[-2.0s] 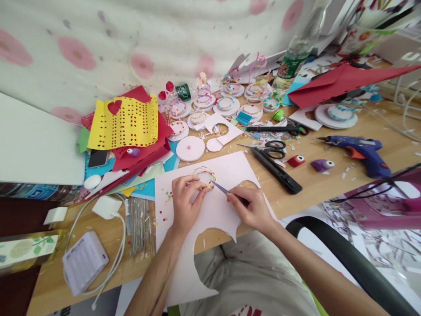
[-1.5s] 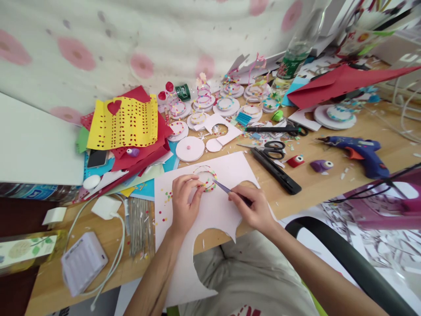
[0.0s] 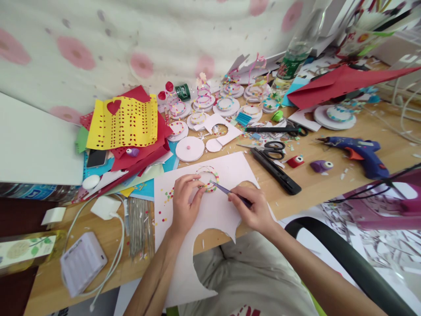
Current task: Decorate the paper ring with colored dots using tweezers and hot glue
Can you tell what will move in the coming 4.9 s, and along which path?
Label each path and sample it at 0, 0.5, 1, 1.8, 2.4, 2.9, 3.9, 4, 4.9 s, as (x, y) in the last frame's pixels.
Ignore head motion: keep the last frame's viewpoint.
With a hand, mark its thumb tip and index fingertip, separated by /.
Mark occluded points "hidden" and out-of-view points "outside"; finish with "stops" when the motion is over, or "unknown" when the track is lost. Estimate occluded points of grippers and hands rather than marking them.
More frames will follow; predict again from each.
blue-purple tweezers: (231, 194) (234, 192) (241, 198) (218, 245) (223, 245) (222, 251) (221, 259) (221, 258) (210, 256)
paper ring with colored dots: (207, 177) (207, 178) (204, 182) (187, 195) stops
left hand: (204, 187)/(205, 185) (204, 187)/(205, 186) (200, 193)/(199, 180) (183, 247)/(182, 253) (166, 236)/(175, 246) (180, 244)/(185, 253) (173, 251)/(179, 256) stops
right hand: (231, 194)/(229, 203) (234, 192)/(233, 201) (244, 207)/(242, 204) (223, 251)/(218, 250) (229, 252)/(222, 252) (225, 256)/(223, 261) (227, 264)/(220, 270) (227, 263)/(219, 268) (229, 262)/(210, 253)

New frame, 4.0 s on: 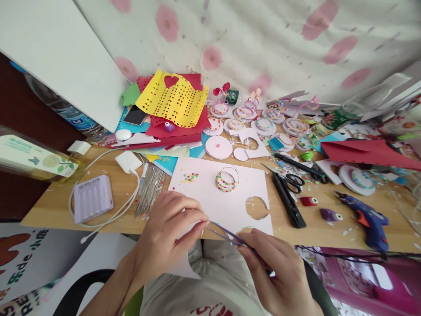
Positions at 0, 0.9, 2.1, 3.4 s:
blue-purple tweezers: (239, 241) (228, 235) (228, 235) (225, 239)
left hand: (201, 217)/(208, 222) (199, 216)/(205, 221) (197, 213)/(205, 220) (184, 206)/(192, 211)
right hand: (244, 246)/(236, 247) (245, 247)/(230, 232) (244, 245)/(229, 231) (232, 247)/(227, 260)

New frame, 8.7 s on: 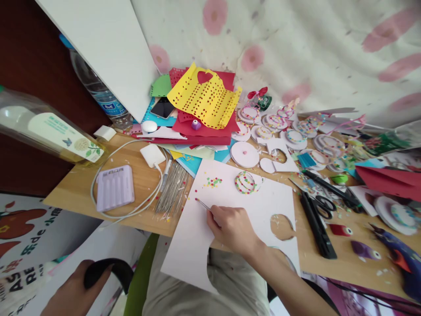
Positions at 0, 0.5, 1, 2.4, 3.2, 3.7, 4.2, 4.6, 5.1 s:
blue-purple tweezers: (208, 209) (208, 204) (216, 205) (293, 234) (330, 247) (344, 257) (340, 264) (318, 252) (322, 242)
red paper dot: (196, 190) (196, 190) (200, 191) hidden hidden hidden (265, 253) (267, 258) (262, 251)
left hand: (105, 263)/(99, 271) (106, 262)/(99, 271) (105, 268)/(99, 256) (244, 216)/(245, 235) (258, 237)/(260, 256) (263, 243)/(269, 256) (264, 249)/(274, 255) (271, 260)/(276, 266) (270, 252)/(273, 258)
right hand: (212, 211)/(217, 224) (210, 204)/(213, 215) (216, 204)/(224, 221) (302, 245)/(292, 262) (274, 239)/(300, 259) (287, 241)/(316, 269) (272, 254)/(310, 277) (271, 258)/(296, 271) (288, 255)/(308, 265)

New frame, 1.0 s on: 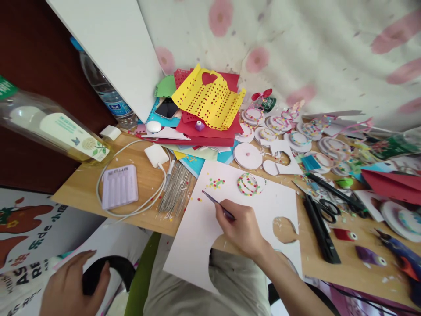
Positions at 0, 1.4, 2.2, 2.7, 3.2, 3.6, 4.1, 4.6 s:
blue-purple tweezers: (218, 205) (296, 236) (334, 250) (348, 260) (344, 268) (321, 254) (325, 245) (306, 248)
red paper dot: (203, 191) hidden hidden hidden (267, 254) (269, 259) (265, 252) (260, 241)
left hand: (109, 264)/(103, 253) (247, 217)/(248, 236) (260, 239)/(263, 257) (266, 244)/(271, 257) (267, 250)/(276, 257) (273, 261)/(279, 267) (273, 254)/(276, 259) (268, 244)/(276, 262)
right hand: (219, 205)/(226, 221) (305, 248)/(294, 264) (276, 241)/(303, 261) (290, 243)/(319, 272) (275, 256)/(313, 280) (274, 259)/(299, 273) (291, 256)/(311, 268) (294, 257)/(289, 260)

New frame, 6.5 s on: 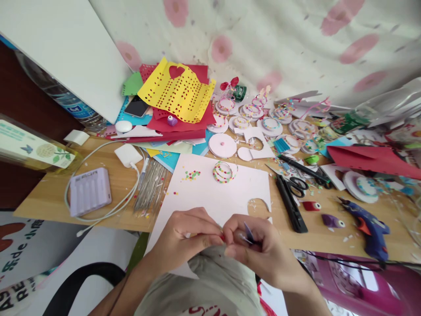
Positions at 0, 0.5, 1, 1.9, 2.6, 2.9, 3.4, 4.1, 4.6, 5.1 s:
blue-purple tweezers: (249, 235) (243, 231) (243, 233) (252, 216) (248, 200) (251, 200) (238, 201) (224, 205) (208, 203) (207, 210)
paper ring with colored dots: (223, 172) (223, 172) (223, 172) (223, 172) (223, 172) (225, 170) (217, 181) stops
red paper dot: (216, 229) (215, 228) (217, 230) (228, 206) (240, 190) (245, 191) (231, 192) (220, 196) (213, 192) (214, 200)
left hand: (227, 237)/(231, 239) (220, 228)/(223, 233) (220, 230)/(224, 234) (199, 198)/(200, 205) (213, 196)/(220, 186) (215, 195)/(221, 182) (203, 210)/(214, 197) (226, 208)/(230, 213) (208, 207)/(210, 217) (203, 215)/(206, 221)
right hand: (221, 248)/(232, 247) (234, 232)/(234, 237) (234, 234)/(236, 240) (246, 214)/(248, 225) (251, 202)/(247, 211) (254, 203)/(251, 212) (241, 204)/(238, 214) (226, 212)/(220, 222) (336, 223)/(338, 217) (350, 227)/(366, 247)

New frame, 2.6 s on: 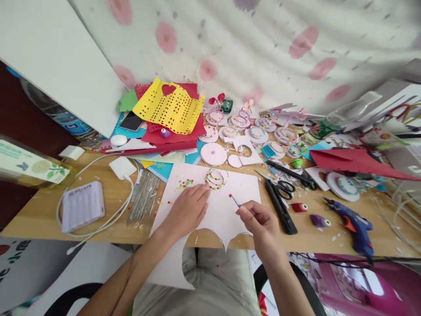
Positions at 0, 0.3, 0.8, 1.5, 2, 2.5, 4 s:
blue-purple tweezers: (237, 205) (241, 205) (228, 206) (214, 211) (199, 210) (199, 217) (216, 226)
paper ring with colored dots: (215, 179) (216, 178) (208, 188) stops
blue hot glue gun: (355, 223) (355, 223) (355, 223) (355, 223) (355, 223) (352, 219) (280, 211)
red paper dot: (230, 196) (234, 197) (222, 198) (211, 203) (204, 199) (205, 207) (223, 218)
left hand: (205, 203)/(213, 193) (208, 202)/(214, 189) (197, 218)/(207, 204) (216, 213)/(220, 218) (200, 213)/(202, 223) (195, 221)/(198, 228) (210, 231)/(217, 232)
right hand: (240, 207)/(238, 216) (243, 208)/(242, 216) (231, 208)/(229, 219) (217, 218)/(212, 228) (320, 222)/(322, 216) (338, 226)/(355, 245) (273, 220)/(287, 229)

